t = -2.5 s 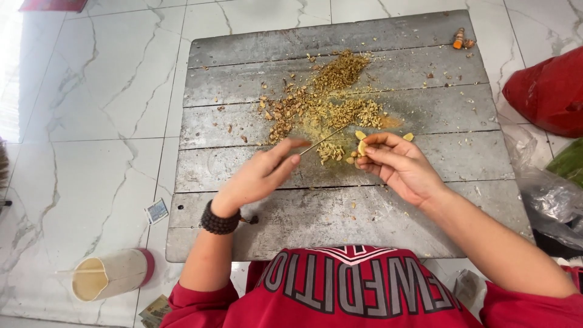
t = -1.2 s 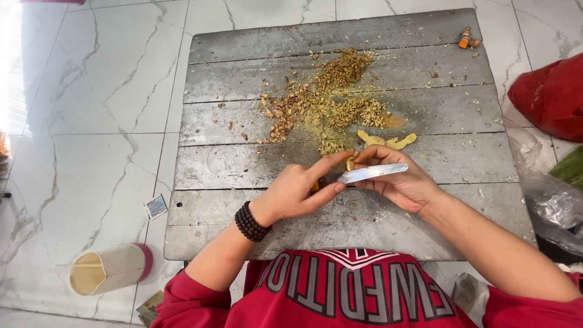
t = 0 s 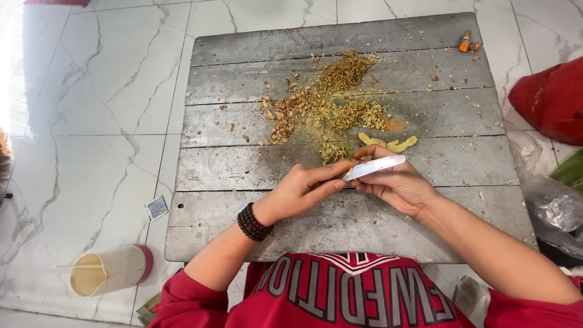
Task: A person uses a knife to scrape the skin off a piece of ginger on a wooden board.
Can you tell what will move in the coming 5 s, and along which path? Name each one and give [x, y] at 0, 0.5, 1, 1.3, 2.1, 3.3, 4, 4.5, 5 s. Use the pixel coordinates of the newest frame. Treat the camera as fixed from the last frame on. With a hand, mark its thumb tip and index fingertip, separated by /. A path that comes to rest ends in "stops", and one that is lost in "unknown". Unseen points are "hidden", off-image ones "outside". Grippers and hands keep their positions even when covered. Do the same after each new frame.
knife with orange handle: [344, 178] [342, 158] [350, 177] [349, 178] [347, 180] [350, 169] [348, 177] [351, 171] [318, 168]
left hand: [342, 184]/[355, 162] [331, 166]/[346, 150] [347, 183]/[360, 150] [345, 185]/[358, 159] [345, 186]/[360, 160] [340, 180]/[355, 160] [344, 182]/[355, 161] [345, 178]/[355, 160] [322, 147]/[345, 153]
right hand: [360, 179]/[356, 157] [362, 171]/[357, 153] [364, 171]/[358, 151] [361, 176]/[357, 154] [360, 179]/[357, 155] [360, 173]/[357, 154] [362, 172]/[360, 150] [360, 172]/[359, 152] [363, 160]/[369, 145]

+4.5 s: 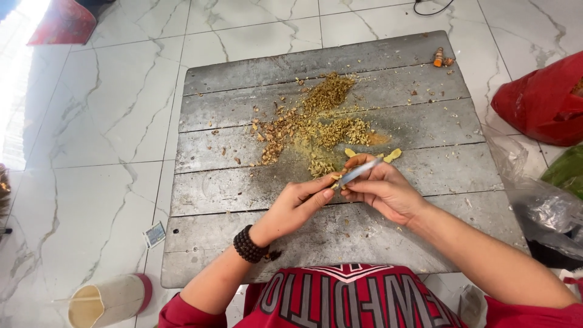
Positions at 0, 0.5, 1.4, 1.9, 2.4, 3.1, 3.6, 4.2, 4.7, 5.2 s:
knife with orange handle: [337, 185] [306, 184] [346, 154] [351, 172] [336, 187] [338, 193] [338, 194] [337, 184] [337, 186] [327, 174]
small slice of ginger: [340, 180] [346, 173] [528, 65] [442, 120] [344, 183] [346, 187] stops
left hand: [332, 192]/[340, 174] [308, 164]/[331, 168] [348, 160]/[350, 156] [347, 182]/[356, 154] [333, 193]/[347, 163] [335, 199]/[351, 165] [336, 200]/[351, 166] [332, 191]/[348, 168] [333, 193]/[349, 172] [324, 182]/[338, 161]
right hand: [348, 186]/[345, 166] [349, 173]/[354, 158] [529, 68]/[537, 61] [389, 166]/[391, 146] [352, 183]/[348, 175] [352, 185]/[352, 179] [350, 187]/[351, 180] [353, 193]/[355, 183] [354, 191]/[355, 182] [355, 188]/[354, 180]

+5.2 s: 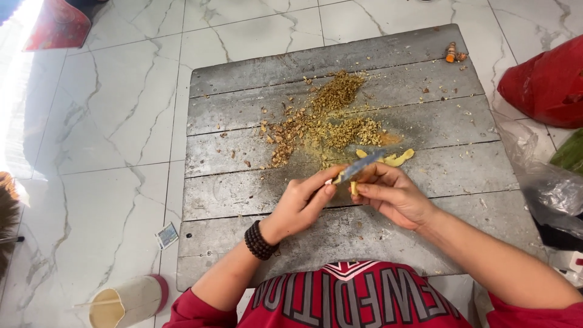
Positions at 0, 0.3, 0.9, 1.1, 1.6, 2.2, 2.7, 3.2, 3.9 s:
knife with orange handle: [335, 179] [347, 196] [332, 163] [319, 175] [321, 172] [331, 172] [321, 166] [327, 172] [321, 167]
small slice of ginger: [354, 189] [353, 186] [354, 183] [367, 166] [364, 169] [368, 165] [366, 167] stops
left hand: [333, 188]/[345, 167] [344, 202]/[359, 173] [325, 176]/[337, 159] [331, 188]/[333, 160] [324, 185]/[323, 167] [330, 185]/[333, 172] [323, 174]/[326, 155] [328, 184]/[338, 151] [319, 173]/[326, 168]
right hand: [362, 190]/[361, 182] [363, 188]/[364, 180] [362, 185]/[360, 177] [375, 168]/[374, 162] [372, 170]/[370, 162] [376, 165]/[374, 157] [375, 167]/[374, 159] [373, 168]/[372, 160] [372, 168]/[369, 161]

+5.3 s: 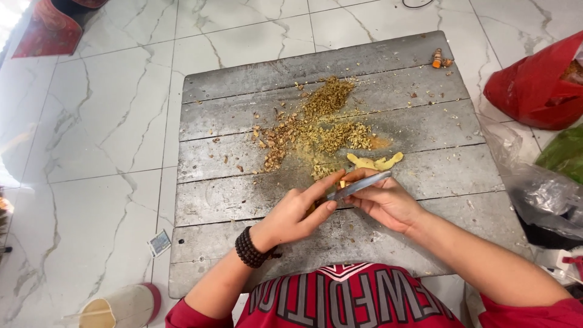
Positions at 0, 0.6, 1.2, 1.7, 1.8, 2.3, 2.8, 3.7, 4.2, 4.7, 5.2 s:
knife with orange handle: [337, 195] [334, 198] [335, 189] [338, 195] [336, 196] [337, 192] [334, 190] [333, 184] [324, 178] [321, 178] [317, 179]
small slice of ginger: [343, 184] [343, 185] [342, 180] [345, 179] [345, 179] [346, 180] [348, 181] [352, 177] [355, 172] stops
left hand: [334, 204]/[343, 172] [333, 205]/[347, 175] [332, 198]/[344, 175] [334, 202]/[346, 171] [333, 203]/[344, 171] [334, 198]/[349, 174] [329, 193]/[339, 166] [329, 187]/[338, 161] [319, 186]/[330, 165] [322, 189]/[333, 168] [319, 186]/[329, 162]
right hand: [352, 191]/[347, 177] [349, 188]/[348, 178] [348, 188]/[348, 178] [352, 180]/[350, 168] [352, 180]/[349, 170] [353, 186]/[349, 175] [353, 179]/[352, 175] [359, 180]/[350, 167] [362, 172]/[351, 162] stops

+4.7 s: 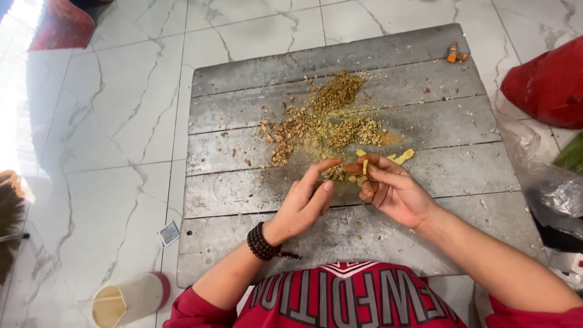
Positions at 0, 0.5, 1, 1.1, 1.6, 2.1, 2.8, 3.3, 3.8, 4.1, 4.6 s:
knife with orange handle: [328, 173] [324, 173] [321, 175] [322, 174] [322, 177] [318, 179] [316, 179] [329, 179] [322, 177] [330, 180] [310, 182]
small slice of ginger: [365, 167] [367, 167] [360, 173] [357, 175] [363, 170] hidden hidden [372, 172] stops
left hand: [329, 184]/[340, 162] [326, 181]/[337, 157] [316, 170]/[336, 154] [316, 167]/[336, 153] [320, 167]/[334, 154] [321, 181]/[328, 152] [319, 174]/[328, 153] [329, 184]/[329, 146] [334, 185]/[332, 152] [335, 186]/[342, 163] [320, 176]/[327, 150]
right hand: [371, 168]/[359, 158] [373, 168]/[362, 159] [366, 172]/[354, 165] [363, 174]/[350, 169] [368, 168]/[357, 164] [351, 191]/[341, 190] [354, 193]/[341, 193] [377, 170]/[365, 164] [379, 164]/[368, 163] stops

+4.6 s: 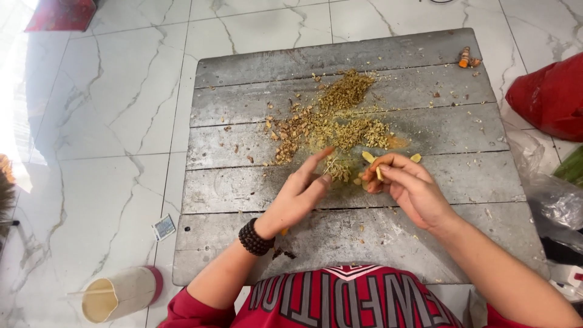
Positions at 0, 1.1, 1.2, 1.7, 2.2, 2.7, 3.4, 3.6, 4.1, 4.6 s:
knife with orange handle: [314, 182] [317, 176] [337, 181] [356, 196] [344, 184] [355, 197] [344, 184] [352, 193] [349, 184] [352, 194]
small slice of ginger: [379, 173] [379, 163] [371, 171] [359, 186] [358, 190] [359, 184] stops
left hand: [325, 177]/[333, 150] [328, 172]/[335, 145] [337, 187]/[343, 155] [351, 203]/[367, 175] [342, 190]/[356, 174] [352, 205]/[364, 172] [341, 191]/[355, 167] [350, 203]/[363, 167] [347, 195]/[361, 168] [349, 206]/[360, 169]
right hand: [385, 167]/[372, 169] [387, 161]/[376, 155] [378, 170]/[370, 159] [365, 191]/[366, 180] [363, 187]/[361, 181] [367, 189]/[365, 179] [370, 184]/[368, 173] [370, 187]/[366, 176] [371, 185]/[362, 172] [377, 188]/[361, 177]

